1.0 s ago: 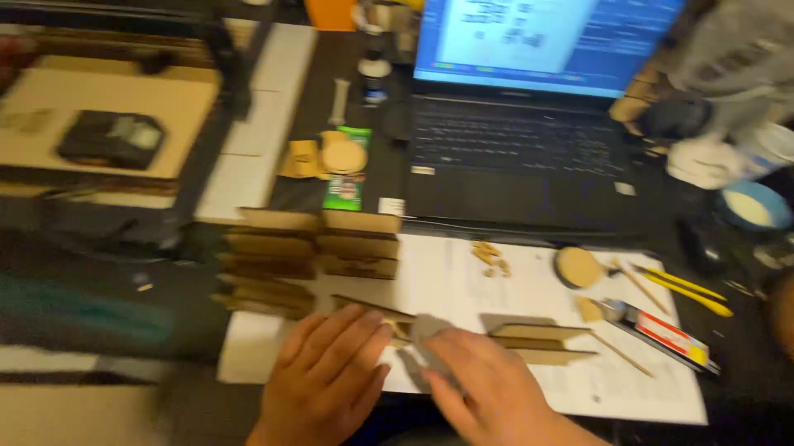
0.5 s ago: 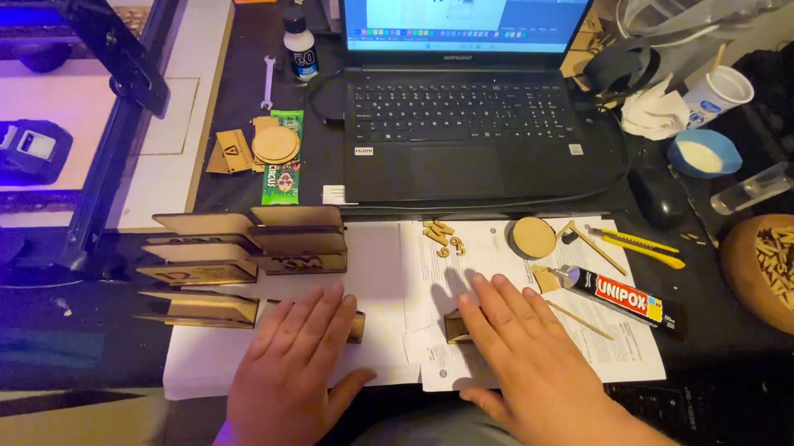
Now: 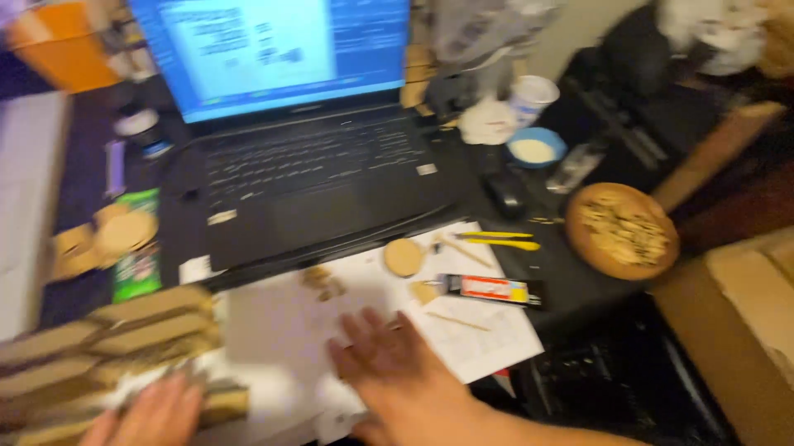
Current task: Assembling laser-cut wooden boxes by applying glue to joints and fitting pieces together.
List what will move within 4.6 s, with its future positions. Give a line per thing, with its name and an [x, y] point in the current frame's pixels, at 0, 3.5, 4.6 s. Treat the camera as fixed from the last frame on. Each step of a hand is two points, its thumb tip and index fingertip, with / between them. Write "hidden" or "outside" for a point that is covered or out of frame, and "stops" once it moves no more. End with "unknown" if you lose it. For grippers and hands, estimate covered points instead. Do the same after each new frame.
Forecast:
round wooden bowl of wood offcuts: [622, 230] [660, 205] [616, 255]
laser-cut wooden box assembly: [192, 406] hidden [278, 367]
laser-cut wooden box assembly: hidden [573, 247] [397, 443]
left hand: [196, 421]/[187, 381] [236, 388]/[227, 366] outside/[408, 424]
right hand: [359, 433]/[334, 347] [675, 261]/[699, 247] [626, 307]/[637, 290]

